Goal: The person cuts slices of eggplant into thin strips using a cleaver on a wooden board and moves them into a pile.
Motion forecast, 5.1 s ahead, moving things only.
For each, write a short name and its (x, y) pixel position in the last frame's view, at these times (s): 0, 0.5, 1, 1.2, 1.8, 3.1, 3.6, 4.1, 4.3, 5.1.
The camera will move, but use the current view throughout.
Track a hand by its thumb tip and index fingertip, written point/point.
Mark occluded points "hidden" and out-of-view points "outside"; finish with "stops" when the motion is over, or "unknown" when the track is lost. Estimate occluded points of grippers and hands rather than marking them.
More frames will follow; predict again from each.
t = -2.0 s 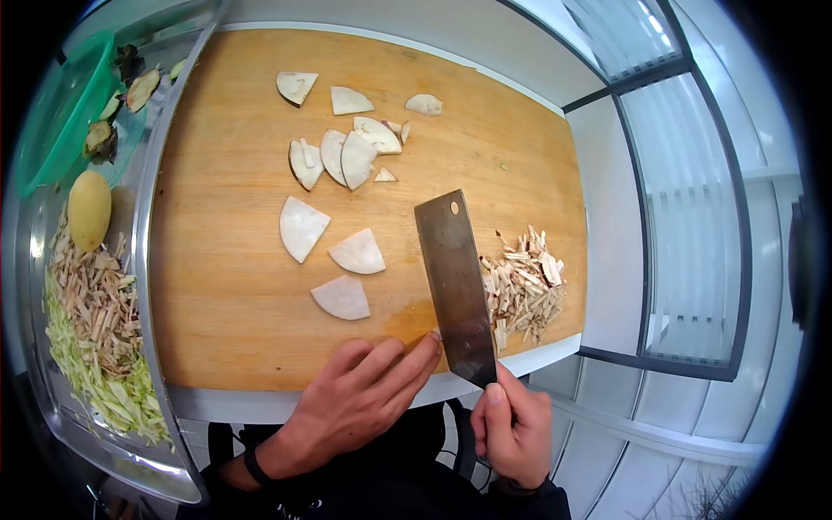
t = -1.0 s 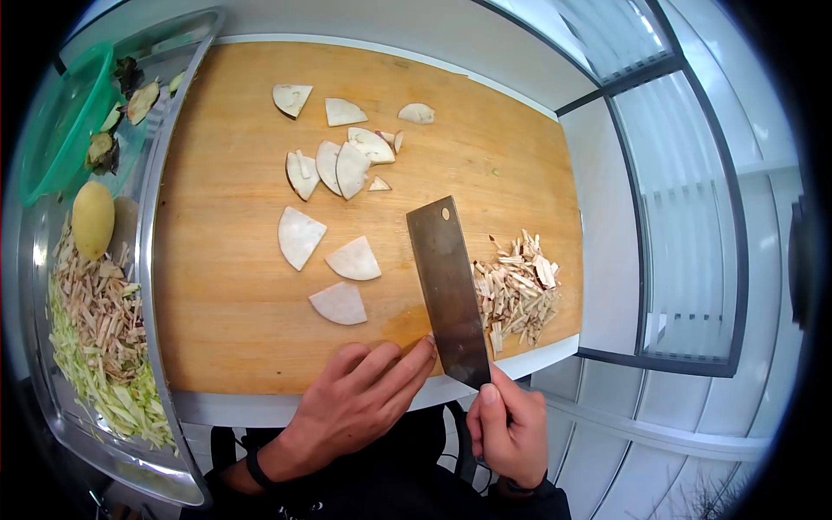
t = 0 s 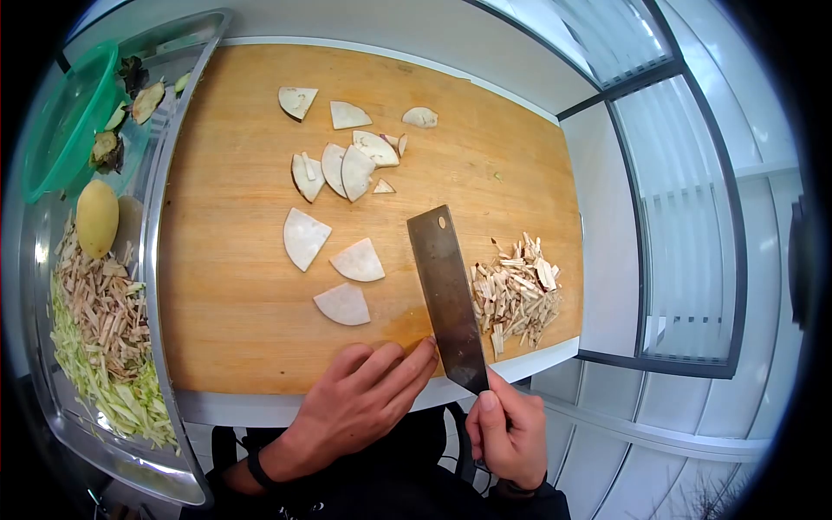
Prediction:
steel cleaver: (447, 299) (475, 290) (530, 273) (496, 274) (557, 267) (539, 267) (473, 296) (466, 302) (464, 274) (465, 308)
white eggplant wedge slice: (359, 261) (359, 261) (359, 261) (359, 261) (364, 264) (430, 340) (422, 336) (430, 337) stops
left hand: (408, 386)/(424, 358) (405, 389)/(424, 357) (402, 385)/(423, 375) (397, 386)/(423, 384) (388, 300)/(388, 255) (437, 364)/(457, 334) (429, 383)/(454, 352) (419, 381)/(440, 353) (420, 384)/(437, 354) (415, 380)/(435, 355)
right hand: (478, 396)/(470, 360) (496, 383)/(491, 348) (535, 365)/(519, 332) (517, 367)/(498, 333) (562, 359)/(546, 320) (547, 364)/(533, 325) (502, 394)/(490, 355) (493, 398)/(482, 360) (490, 372)/(476, 333) (492, 402)/(480, 363)

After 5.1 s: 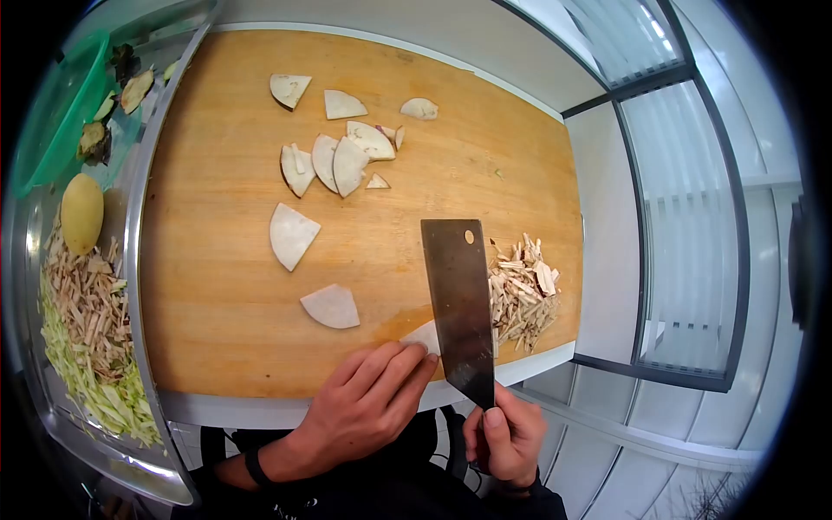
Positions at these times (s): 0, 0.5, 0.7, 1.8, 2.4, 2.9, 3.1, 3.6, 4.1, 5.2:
steel cleaver: (460, 312) (455, 226) (470, 277) (456, 311) (474, 271) (451, 315) (448, 312) (443, 296) (443, 306) (440, 303)
left hand: (406, 385)/(427, 361) (408, 386)/(429, 361) (408, 390)/(421, 360) (407, 387)/(425, 361) (405, 386)/(424, 362) (405, 387)/(422, 362) (407, 389)/(417, 363) (406, 387)/(423, 365) (398, 385)/(408, 358) (395, 384)/(412, 362)
right hand: (486, 410)/(474, 370) (479, 336)/(466, 290) (490, 386)/(478, 343) (482, 409)/(469, 370) (500, 385)/(485, 339) (483, 416)/(477, 367) (481, 413)/(474, 367) (475, 398)/(471, 350) (475, 410)/(470, 363) (472, 406)/(466, 359)

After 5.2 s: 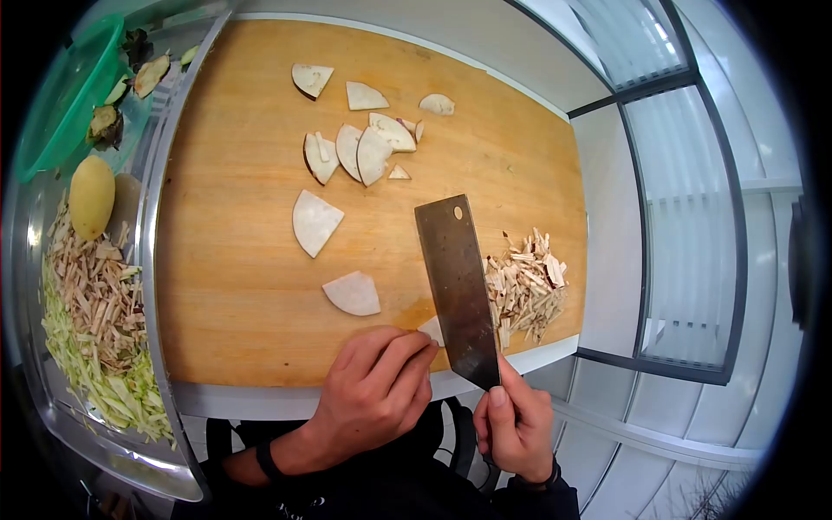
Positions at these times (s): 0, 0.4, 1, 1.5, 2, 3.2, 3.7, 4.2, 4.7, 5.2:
steel cleaver: (458, 291) (450, 268) (456, 293) (460, 267) (449, 293) (449, 296) (442, 299) (447, 299) (445, 295) (452, 287)
right hand: (489, 392)/(482, 347) (485, 374)/(479, 328) (488, 395)/(481, 350) (494, 369)/(487, 323) (485, 395)/(478, 351) (483, 398)/(478, 354) (478, 405)/(470, 357) (482, 401)/(475, 357) (480, 398)/(474, 353) (484, 392)/(478, 346)

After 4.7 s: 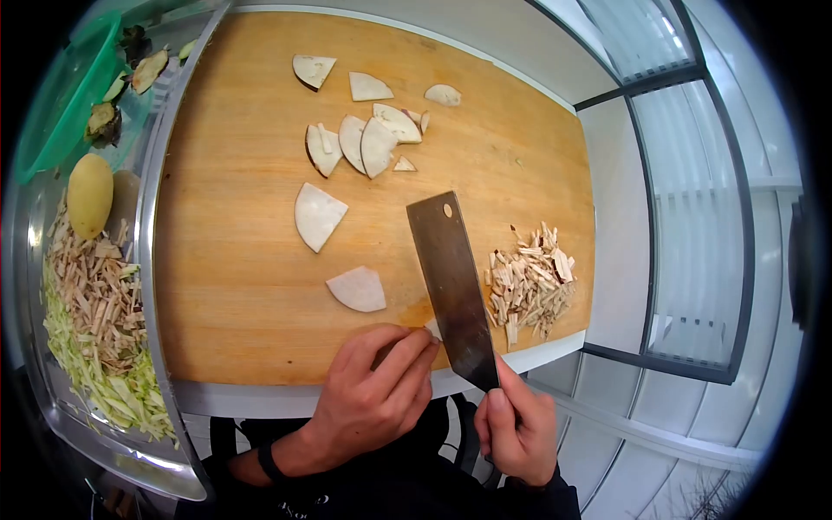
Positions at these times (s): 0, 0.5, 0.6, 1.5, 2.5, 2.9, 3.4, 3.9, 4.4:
steel cleaver: (452, 290) (460, 282) (448, 291) (447, 288) (468, 276) (462, 278) (501, 251) (471, 282) (576, 258)
left hand: (417, 372)/(428, 344) (417, 372)/(427, 344) (417, 372)/(427, 344) (415, 373)/(426, 347) (422, 371)/(437, 348) (422, 372)/(436, 348) (424, 370)/(437, 350) (418, 372)/(438, 365) (355, 326)/(360, 280)
right hand: (487, 396)/(482, 350) (491, 391)/(485, 343) (485, 396)/(478, 349) (482, 396)/(477, 347) (494, 384)/(487, 338) (486, 387)/(483, 339) (517, 358)/(505, 310) (501, 385)/(492, 339) (582, 350)/(567, 309)

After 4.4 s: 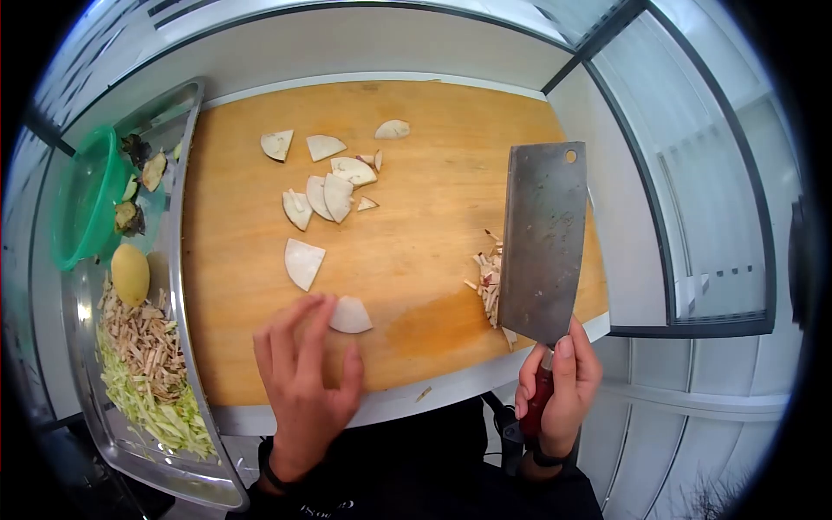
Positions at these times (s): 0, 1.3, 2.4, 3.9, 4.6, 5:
steel cleaver: (542, 244) (508, 266) (440, 289) (445, 268) (403, 227) (441, 285)
pale eggplant wedge slice: (347, 315) (424, 336) stops
left hand: (341, 344)/(332, 307) (430, 356)/(437, 347) (404, 377)/(414, 356) stops
right hand: (566, 336)/(548, 298) (535, 358)/(524, 317) (486, 382)/(472, 338) (486, 369)/(472, 323) (449, 330)/(436, 282) (482, 381)/(467, 337)

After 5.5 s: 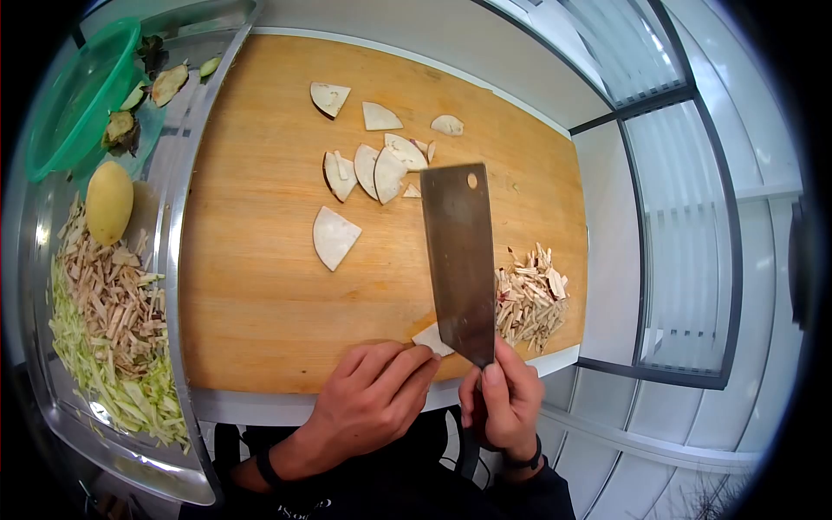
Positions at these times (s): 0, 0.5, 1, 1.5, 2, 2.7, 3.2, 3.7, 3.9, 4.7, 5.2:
steel cleaver: (460, 264) (487, 288) (472, 295) (465, 255) (466, 305) (473, 286) (457, 278) (470, 275) (461, 307) (468, 285) (444, 260)
left hand: (417, 383)/(433, 360) (417, 382)/(433, 361) (418, 382)/(432, 361) (416, 382)/(430, 360) (410, 378)/(422, 354) (404, 374)/(419, 354) (400, 373)/(419, 357) (406, 376)/(415, 355) (405, 375)/(415, 354) stops
right hand: (486, 368)/(476, 320) (500, 392)/(489, 350) (492, 392)/(482, 350) (484, 363)/(475, 317) (486, 405)/(479, 363) (491, 391)/(481, 347) (481, 383)/(472, 336) (488, 383)/(478, 338) (485, 406)/(474, 365) (486, 392)/(477, 346) (471, 370)/(463, 321)

